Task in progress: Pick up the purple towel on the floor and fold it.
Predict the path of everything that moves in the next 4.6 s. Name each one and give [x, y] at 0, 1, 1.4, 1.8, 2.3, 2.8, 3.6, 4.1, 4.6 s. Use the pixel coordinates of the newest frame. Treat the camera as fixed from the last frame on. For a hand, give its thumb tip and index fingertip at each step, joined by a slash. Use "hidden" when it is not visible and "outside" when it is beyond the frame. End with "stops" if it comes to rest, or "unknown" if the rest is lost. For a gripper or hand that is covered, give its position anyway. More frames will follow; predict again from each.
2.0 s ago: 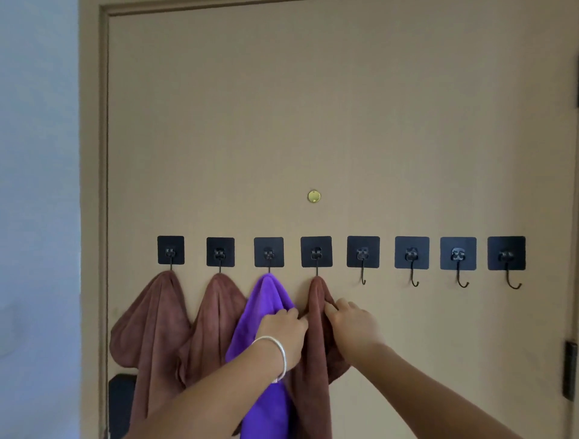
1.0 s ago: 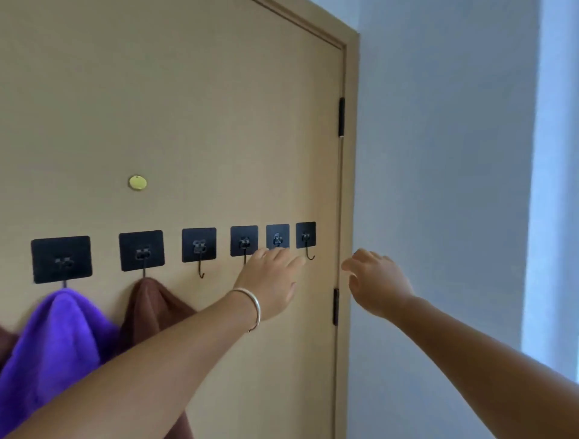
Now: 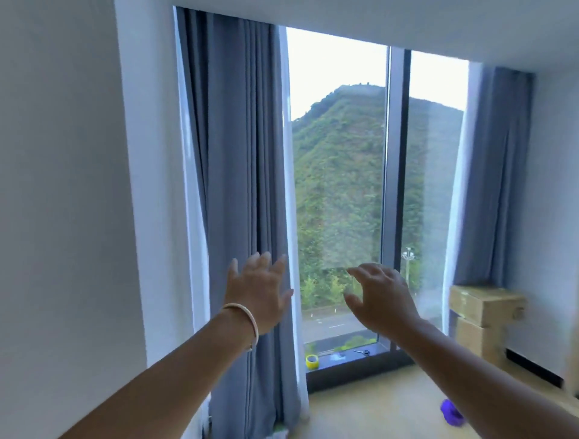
left hand: [291, 284]/[283, 248] outside outside outside outside outside outside outside outside
right hand: [343, 291]/[346, 267] outside outside outside outside outside outside outside outside

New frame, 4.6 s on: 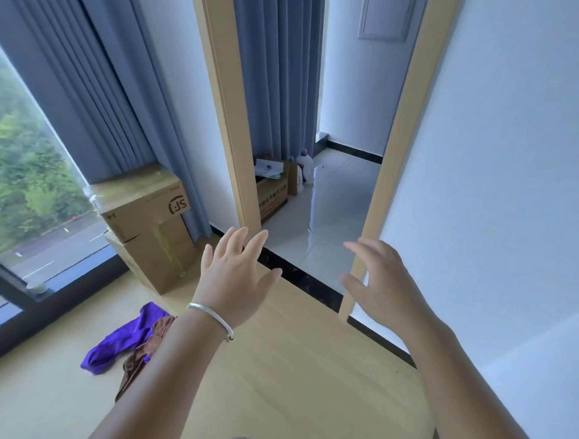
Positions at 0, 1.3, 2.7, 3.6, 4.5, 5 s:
purple towel: [122, 340] [122, 340] [131, 341] [129, 335] [76, 420] outside
left hand: [277, 262]/[263, 225] [84, 242]/[55, 239] [165, 310]/[161, 311] [133, 330]/[133, 329] outside outside
right hand: [344, 270]/[345, 241] [119, 219]/[104, 211] [160, 298]/[151, 303] [136, 294]/[138, 297] [10, 373]/[13, 386] outside

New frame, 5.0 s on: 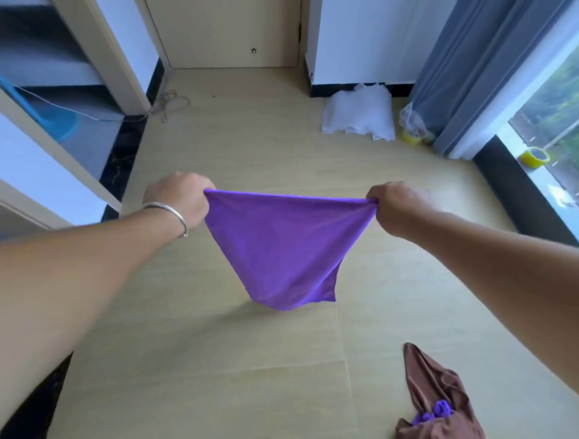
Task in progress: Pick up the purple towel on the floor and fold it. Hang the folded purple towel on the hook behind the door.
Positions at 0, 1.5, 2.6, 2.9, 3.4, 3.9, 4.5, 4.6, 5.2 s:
purple towel: [288, 244] [267, 345] [268, 306] [268, 307] [267, 303] [263, 308] [257, 89] outside hidden
left hand: [191, 198]/[213, 196] [209, 368]/[217, 360] [250, 302]/[248, 286] [247, 336]/[245, 317] [238, 340]/[233, 335] [201, 305]/[208, 306] [59, 24]/[108, 4] outside unknown
right hand: [388, 202]/[367, 202] [323, 349]/[314, 351] [286, 297]/[286, 280] [290, 340]/[288, 319] [298, 344]/[295, 326] [319, 285]/[314, 289] [402, 23]/[398, 52] outside unknown

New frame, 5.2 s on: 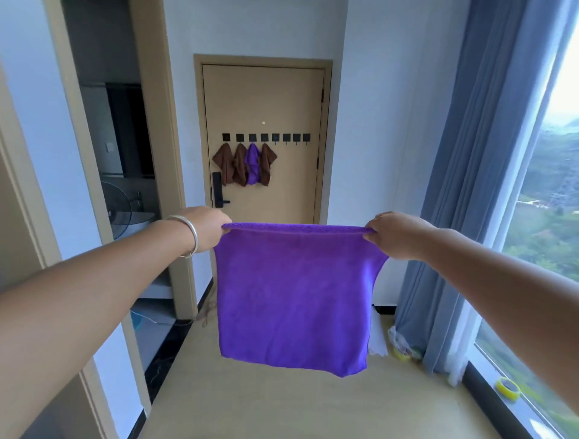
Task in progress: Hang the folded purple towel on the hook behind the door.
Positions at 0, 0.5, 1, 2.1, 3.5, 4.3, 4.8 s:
purple towel: [297, 297] [328, 285] [344, 283] [249, 197] [281, 175] [269, 164] [278, 159]
left hand: [221, 223]/[215, 237] [228, 187]/[221, 204] [237, 192]/[236, 208] [203, 164]/[203, 173] [245, 155]/[246, 160] [247, 151]/[247, 155] [256, 147]/[256, 150]
right hand: [364, 229]/[366, 235] [392, 196]/[386, 202] [402, 199]/[398, 206] [299, 165]/[301, 171] [305, 154]/[306, 159] [292, 149]/[290, 152] [296, 147]/[293, 149]

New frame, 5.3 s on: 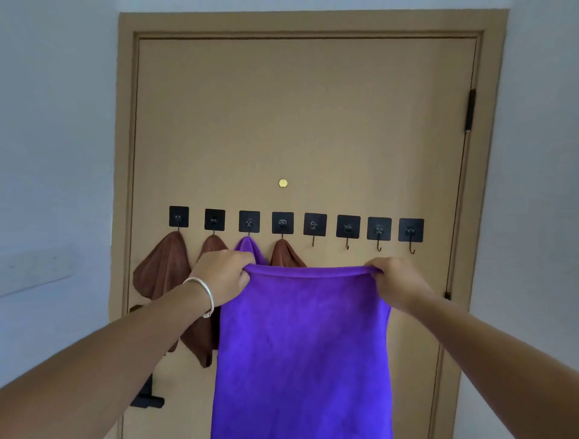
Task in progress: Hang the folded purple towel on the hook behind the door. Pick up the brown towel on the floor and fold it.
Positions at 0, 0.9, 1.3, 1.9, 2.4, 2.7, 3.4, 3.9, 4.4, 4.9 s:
purple towel: [304, 358] [305, 277] [307, 291] [317, 283] [317, 283] [317, 283] hidden hidden hidden hidden
left hand: [243, 265]/[248, 272] [276, 239]/[288, 233] [299, 268]/[304, 264] [323, 235]/[322, 233] [403, 253]/[407, 225] [450, 269]/[458, 236] outside unknown
right hand: [384, 270]/[362, 272] [342, 245]/[333, 236] [320, 275]/[318, 261] [363, 252]/[358, 253] [452, 251]/[450, 228] [524, 286]/[523, 254] unknown

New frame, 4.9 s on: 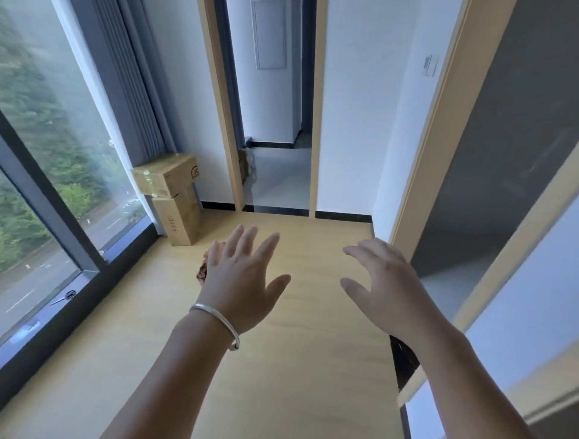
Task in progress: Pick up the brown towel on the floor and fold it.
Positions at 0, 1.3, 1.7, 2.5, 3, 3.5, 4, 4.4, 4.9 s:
left hand: [289, 270]/[276, 228] [310, 155]/[305, 137] [327, 142]/[321, 126] [318, 119]/[314, 107] [321, 112]/[316, 102] [305, 110]/[298, 103] [254, 119]/[244, 113] [225, 135]/[212, 132] [218, 177]/[206, 179]
right hand: [341, 276]/[342, 245] [335, 155]/[338, 140] [347, 141]/[348, 130] [333, 119]/[334, 110] [335, 111]/[335, 104] [316, 110]/[313, 104] [263, 113]/[257, 109] [233, 130]/[224, 127] [222, 171]/[211, 172]

